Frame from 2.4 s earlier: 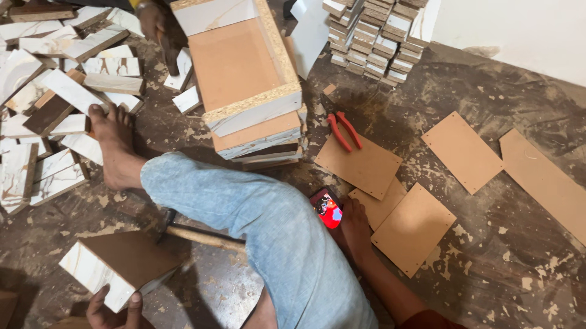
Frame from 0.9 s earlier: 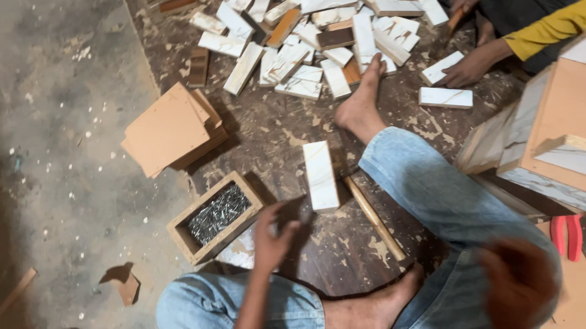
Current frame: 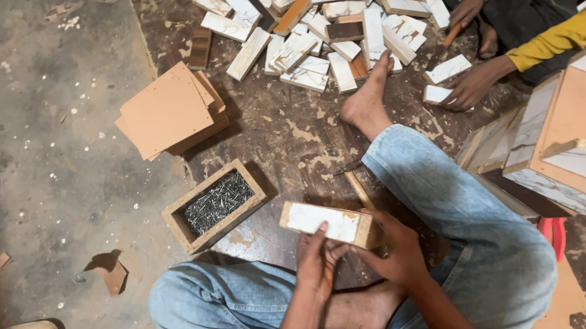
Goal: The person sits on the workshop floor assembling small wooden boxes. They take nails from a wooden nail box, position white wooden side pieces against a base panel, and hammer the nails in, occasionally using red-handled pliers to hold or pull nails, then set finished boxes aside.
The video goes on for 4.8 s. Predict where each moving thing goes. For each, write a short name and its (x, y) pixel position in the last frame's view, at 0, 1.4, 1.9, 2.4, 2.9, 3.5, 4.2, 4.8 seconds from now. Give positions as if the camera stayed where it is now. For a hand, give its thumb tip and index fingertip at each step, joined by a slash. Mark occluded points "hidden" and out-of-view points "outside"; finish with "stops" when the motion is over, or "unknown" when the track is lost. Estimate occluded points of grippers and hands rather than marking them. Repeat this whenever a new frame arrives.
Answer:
small three-sided wooden box: (328, 225) (346, 223) (333, 194) stops
wooden-handled hammer: (361, 193) (361, 193) (370, 207) (403, 200) (398, 229) (372, 242) (363, 243) (393, 254)
left hand: (324, 227)/(324, 223) (313, 239)/(306, 207) (264, 212)/(250, 203) (208, 196)/(206, 200) (306, 230)/(308, 219) (313, 221)/(310, 208) (312, 222)/(303, 208) (319, 222)/(299, 196)
right hand: (355, 252)/(363, 211) (328, 242)/(308, 205) (356, 210)/(367, 190) (406, 236)/(393, 236) (411, 286)/(397, 275) (397, 294)/(389, 266) (384, 290)/(382, 255) (403, 294)/(408, 262)

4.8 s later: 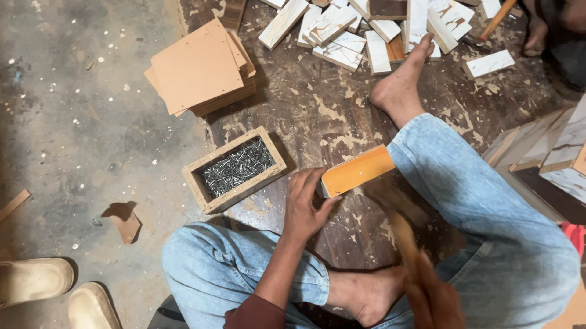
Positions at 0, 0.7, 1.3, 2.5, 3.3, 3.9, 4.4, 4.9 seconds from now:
small three-sided wooden box: (357, 172) (358, 172) (359, 172) (332, 186) (303, 241) (292, 239) (322, 165) (328, 165)
wooden-handled hammer: (405, 239) (414, 234) (384, 231) hidden (432, 174) stops
left hand: (338, 197)/(323, 168) (338, 197)/(323, 168) (337, 199)/(324, 169) (296, 223)/(284, 204) (241, 262)/(270, 207) (226, 247)/(258, 204) (269, 186)/(273, 154) (288, 185)/(274, 151)
right hand: (413, 276)/(424, 247) (392, 265)/(395, 237) (394, 271)/(395, 238) (372, 204)/(373, 173) outside (451, 1)/(416, 6) (471, 0)/(447, 12) outside

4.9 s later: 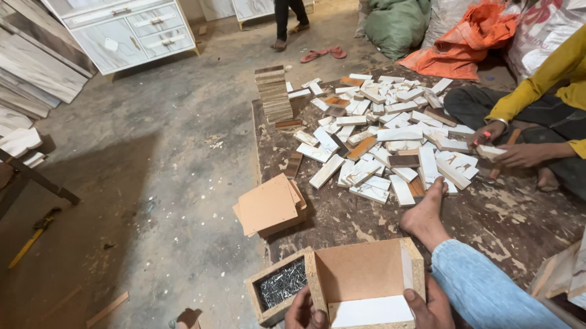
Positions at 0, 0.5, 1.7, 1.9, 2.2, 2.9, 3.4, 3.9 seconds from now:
small three-sided wooden box: (364, 285) (374, 309) (357, 322) (370, 307) (370, 294) (372, 306) outside outside
left hand: (328, 295)/(319, 269) outside/(310, 275) (293, 322)/(310, 287) outside/(320, 291) (333, 310)/(323, 292) (330, 315)/(329, 299) outside/(333, 319) unknown
right hand: (446, 166)/(430, 166) (433, 172)/(434, 171) outside/(390, 302) (407, 317)/(411, 282) (407, 308)/(406, 292) (409, 321)/(404, 300) outside/(411, 328) outside

